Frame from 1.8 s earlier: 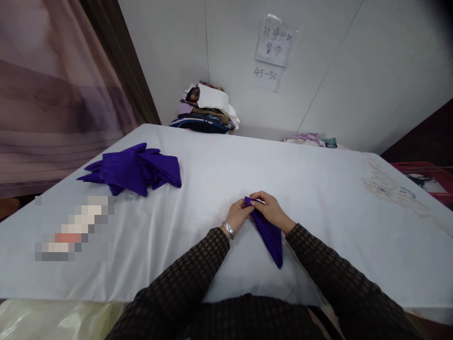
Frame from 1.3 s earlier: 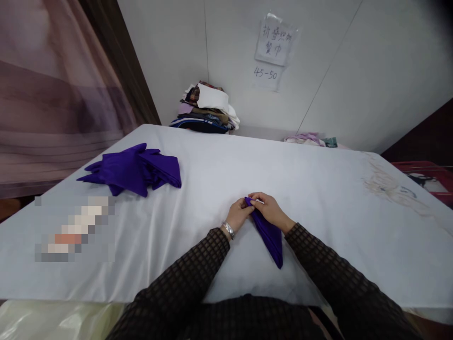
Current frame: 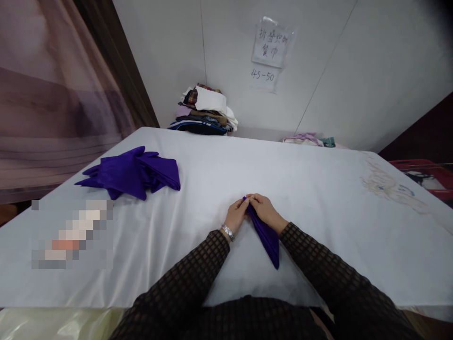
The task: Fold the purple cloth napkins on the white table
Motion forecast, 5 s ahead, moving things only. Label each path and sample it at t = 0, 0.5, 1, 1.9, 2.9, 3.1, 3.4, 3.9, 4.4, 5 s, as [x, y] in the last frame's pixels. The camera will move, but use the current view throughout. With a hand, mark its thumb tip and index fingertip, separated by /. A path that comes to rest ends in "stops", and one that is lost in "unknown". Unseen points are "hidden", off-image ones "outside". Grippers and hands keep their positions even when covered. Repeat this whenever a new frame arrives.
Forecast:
purple cloth napkin: [265, 233] [265, 233] [265, 232] [263, 225] [259, 225] [259, 225] [259, 226] [258, 224] [259, 227] [262, 227]
left hand: [251, 199]/[252, 200] [249, 197]/[250, 204] [246, 197]/[249, 201] [244, 197]/[247, 203] [239, 201]/[238, 203] [239, 201]/[238, 203] [238, 201]/[237, 201] [237, 199]/[236, 202] [236, 199]/[236, 202] [234, 198]/[236, 197]
right hand: [250, 199]/[246, 202] [247, 199]/[243, 203] [251, 202]/[250, 207] [267, 209]/[267, 212] [250, 225]/[250, 207] [257, 225]/[256, 208] [257, 225]/[256, 209] [258, 223]/[257, 208] [249, 217]/[244, 202] [237, 223]/[235, 205]

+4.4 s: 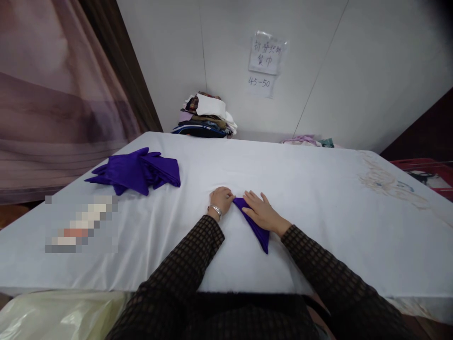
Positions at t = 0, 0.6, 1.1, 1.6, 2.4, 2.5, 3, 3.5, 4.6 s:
purple cloth napkin: [255, 221] [258, 221] [258, 220] [259, 221] [256, 218] [257, 218] [258, 217] [254, 209] [263, 212]
left hand: [233, 195]/[233, 199] [230, 194]/[233, 193] [241, 206]/[237, 193] [235, 211]/[239, 199] [236, 209]/[240, 199] [236, 209]/[240, 199] [235, 208]/[239, 201] [234, 208]/[238, 203] [250, 216]/[247, 202]
right hand: [243, 210]/[240, 197] [232, 216]/[232, 201] [240, 211]/[234, 196] [238, 215]/[237, 197] [267, 218]/[263, 204] [275, 209]/[272, 200] [267, 203]/[268, 208] [246, 210]/[247, 195] [282, 254]/[276, 229]

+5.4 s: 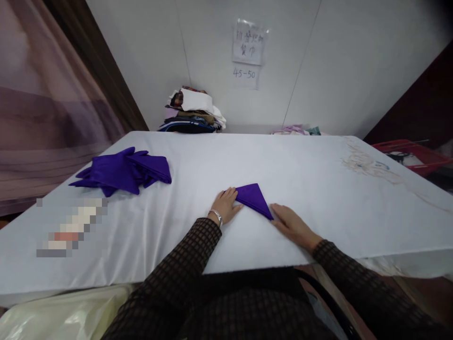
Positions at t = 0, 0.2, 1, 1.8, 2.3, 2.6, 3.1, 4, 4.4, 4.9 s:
right hand: [273, 222]/[269, 208] [284, 218]/[281, 212] [282, 211]/[279, 210] [258, 218]/[259, 200] [242, 203]/[245, 187] stops

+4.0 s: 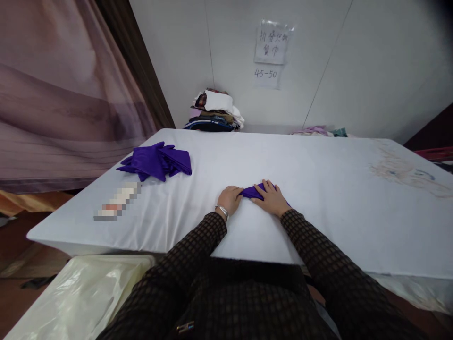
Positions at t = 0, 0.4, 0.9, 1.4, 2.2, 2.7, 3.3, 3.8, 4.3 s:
left hand: [241, 195]/[245, 190] [240, 195]/[243, 194] [242, 195]/[244, 194] [238, 196]/[241, 197] [263, 199]/[257, 182] [263, 203]/[257, 186] stops

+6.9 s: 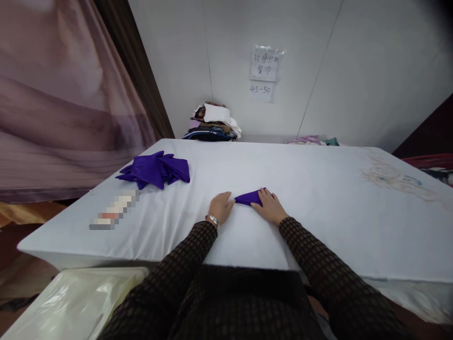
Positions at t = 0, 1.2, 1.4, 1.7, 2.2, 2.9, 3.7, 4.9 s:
purple cloth napkin: [254, 198] [256, 198] [258, 199] [260, 205] [265, 199] [266, 201] [256, 201] [255, 199]
left hand: [233, 201]/[232, 193] [247, 198]/[243, 196] [246, 199]/[243, 198] [242, 200]/[242, 200] [250, 200]/[248, 199] [253, 201]/[255, 202] [242, 203]/[241, 193] [242, 203]/[240, 198]
right hand: [252, 203]/[257, 191] [252, 201]/[258, 189] [262, 198]/[264, 186] [263, 199]/[263, 186] [269, 192]/[264, 181] [266, 188]/[263, 183] [282, 203]/[279, 199] [283, 211]/[279, 211]

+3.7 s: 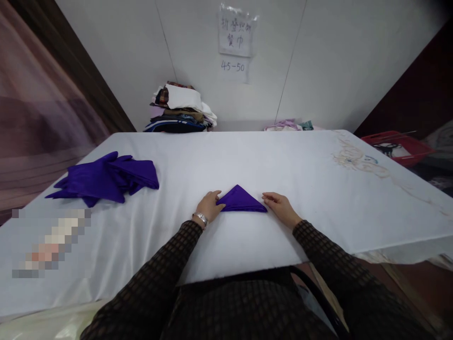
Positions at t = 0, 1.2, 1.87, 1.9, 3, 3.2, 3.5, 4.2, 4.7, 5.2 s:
left hand: [224, 205]/[222, 193] [224, 205]/[221, 200] [223, 206]/[222, 197] [223, 206]/[222, 196] [218, 205]/[227, 205] [218, 206]/[227, 206] [218, 206]/[227, 205] [218, 206]/[226, 206] [208, 211]/[213, 208] [216, 213]/[214, 207]
right hand: [265, 201]/[261, 196] [267, 208]/[263, 208] [268, 207]/[264, 208] [268, 207]/[264, 208] [254, 207]/[248, 199] [233, 221]/[233, 203] [249, 225]/[250, 207] [229, 210]/[230, 193] [225, 212]/[226, 195] [225, 212]/[226, 195]

